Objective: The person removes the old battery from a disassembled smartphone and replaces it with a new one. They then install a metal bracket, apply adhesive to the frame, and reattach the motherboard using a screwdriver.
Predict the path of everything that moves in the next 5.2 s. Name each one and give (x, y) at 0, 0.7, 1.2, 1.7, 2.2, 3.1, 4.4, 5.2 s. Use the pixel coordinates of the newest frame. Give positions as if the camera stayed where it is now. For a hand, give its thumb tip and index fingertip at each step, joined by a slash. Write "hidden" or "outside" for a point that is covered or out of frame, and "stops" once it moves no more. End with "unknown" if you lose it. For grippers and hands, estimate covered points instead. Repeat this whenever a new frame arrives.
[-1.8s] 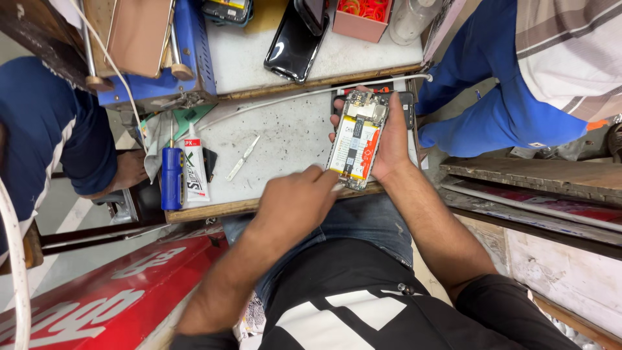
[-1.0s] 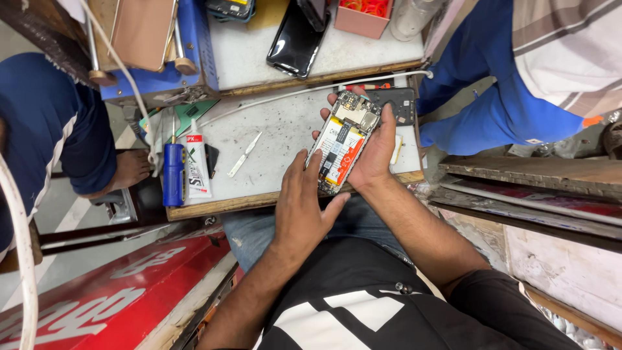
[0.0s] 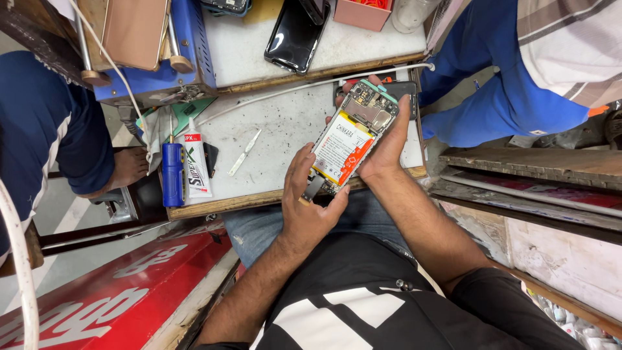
disassembled smartphone frame: (350, 143) (362, 136) (332, 110) (243, 143) (231, 132) stops
white and orange battery: (342, 149) (344, 152) (317, 130) (242, 151) (238, 144) stops
green-backed phone display: (377, 92) (358, 138) (346, 166) (361, 165) (351, 167) (333, 172) (275, 160) (280, 160)
left hand: (344, 190)/(311, 155) (346, 197)/(299, 156) (323, 181)/(265, 133) (262, 177)/(219, 157) (295, 182)/(265, 154) (332, 195)/(333, 180) (283, 179)/(280, 162) (286, 180)/(284, 163)
right hand: (410, 96)/(369, 76) (404, 99)/(361, 88) (377, 119)/(337, 115) (366, 151)/(359, 111) (353, 149)/(347, 112) (337, 164)/(329, 153) (368, 121)/(363, 131) (464, 333)/(440, 342)

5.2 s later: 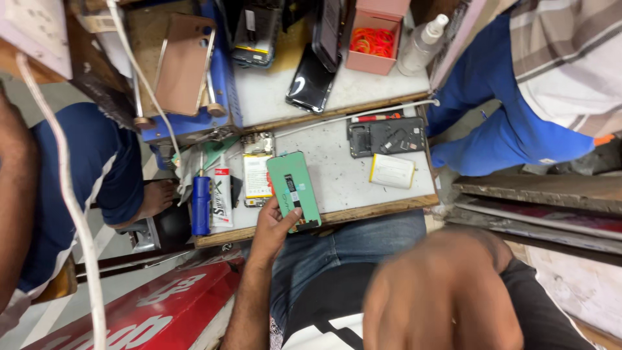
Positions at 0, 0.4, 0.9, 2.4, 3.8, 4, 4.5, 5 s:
green-backed phone display: (294, 192) (293, 196) (292, 172) (292, 181) (311, 183) (302, 182) stops
rose-gold phone: (185, 65) (183, 69) (191, 163) (112, 189) hidden hidden hidden hidden
left hand: (299, 210)/(297, 194) (301, 212)/(300, 196) (294, 207)/(288, 187) (276, 195)/(277, 176) (314, 197)/(312, 186) (306, 192)/(303, 179) (304, 191)/(300, 175) (304, 193)/(299, 174)
right hand: outside (219, 132)/(202, 101) (211, 219)/(212, 203) (170, 224)/(144, 211) (353, 215)/(347, 189) outside outside/(525, 341) outside/(474, 335)

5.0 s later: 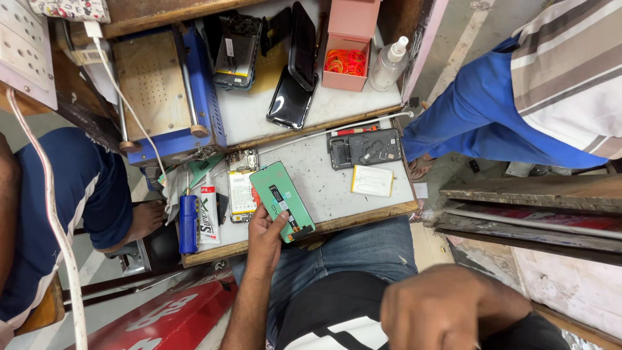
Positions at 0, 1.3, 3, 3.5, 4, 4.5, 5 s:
green-backed phone display: (282, 201) (291, 201) (288, 215) (283, 217) (272, 221) (312, 218) (270, 201)
black and teal packaging sleeve: hidden hidden hidden hidden (410, 28) (329, 184) (352, 169)
white packet with red print: hidden hidden hidden hidden (168, 135) (260, 181) (260, 181)
left hand: (286, 212)/(281, 194) (293, 208)/(289, 195) (288, 217)/(288, 209) (285, 217)/(284, 203) (276, 227)/(274, 210) (312, 225)/(314, 207) (275, 205)/(271, 193)
right hand: outside/(443, 335) (337, 208)/(328, 196) unknown

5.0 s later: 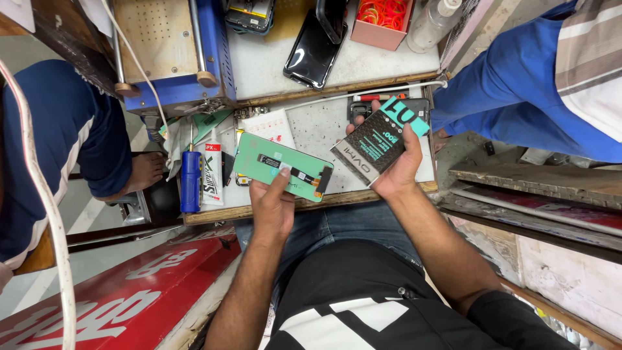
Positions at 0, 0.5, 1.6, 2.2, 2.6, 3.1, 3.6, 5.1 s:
green-backed phone display: (284, 167) (298, 179) (268, 188) hidden hidden hidden hidden hidden
black and teal packaging sleeve: (380, 141) (389, 138) (328, 168) (326, 176) (336, 176) (263, 47) hidden (377, 22)
left hand: (290, 172)/(285, 158) (301, 180)/(294, 163) (288, 183)/(284, 173) (301, 179)/(298, 166) (299, 182)/(304, 172) (228, 83)/(230, 65) unknown
right hand: (404, 125)/(373, 104) (402, 123)/(379, 107) (378, 148)/(357, 135) (371, 156)/(356, 148) (372, 175)/(362, 171) (370, 179)/(359, 168) (372, 177)/(362, 169) (386, 69)/(393, 48)

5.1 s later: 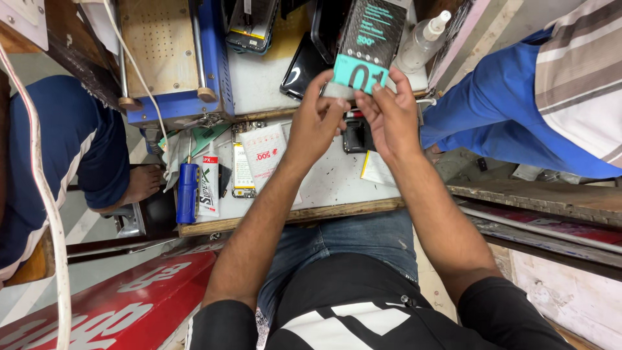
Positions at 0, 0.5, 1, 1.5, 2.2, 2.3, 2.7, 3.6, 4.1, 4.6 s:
disassembled smartphone frame: (243, 161) (243, 161) (243, 161) (251, 157) (269, 169) (291, 172) (323, 164) (326, 166) (323, 169) (307, 163)
white and orange battery: (243, 167) (243, 167) (248, 164) (252, 160) (269, 176) (290, 180) (323, 173) (325, 171) (299, 171) (265, 180)
white packet with red print: (267, 160) (270, 164) (267, 123) (226, 70) stops
left hand: (339, 106)/(331, 79) (272, 181)/(243, 158) (265, 144)/(244, 110) (264, 171)/(237, 145) (272, 185)/(246, 160) (290, 191)/(268, 166) (313, 198)/(309, 191) (327, 199)/(328, 195) (291, 179)/(283, 159) (254, 193)/(252, 180)
right hand: (375, 87)/(382, 68) (375, 88)/(392, 66) (348, 156)/(347, 145) (330, 193)/(323, 189) (324, 177)/(315, 167) (332, 164)/(313, 154) (349, 125)/(315, 114) (346, 124)/(315, 113) (338, 130)/(306, 128) (323, 152)/(332, 122)

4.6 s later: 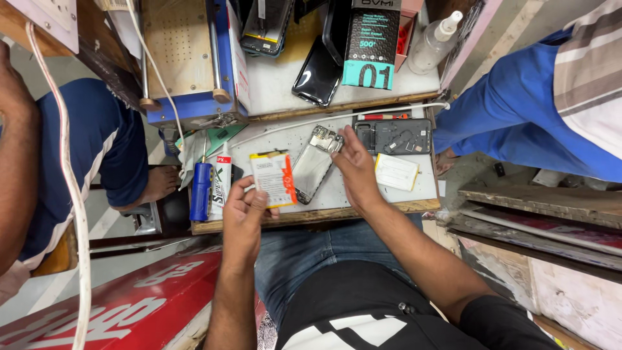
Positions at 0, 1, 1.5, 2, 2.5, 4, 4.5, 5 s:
white and orange battery: (274, 180) (280, 208) (277, 196) (281, 197) (294, 204) (275, 199) (287, 194) (275, 201)
black phone panel: hidden hidden hidden hidden hidden (270, 191) (284, 187) (272, 195)
left hand: (261, 191)/(261, 179) (269, 214)/(271, 199) (266, 205)/(268, 192) (269, 205)/(273, 192) (280, 212)/(286, 199) (270, 211)/(265, 187) (282, 206)/(279, 182) (269, 213)/(265, 187)
right hand: (331, 152)/(341, 123) (345, 2)/outside outside unknown

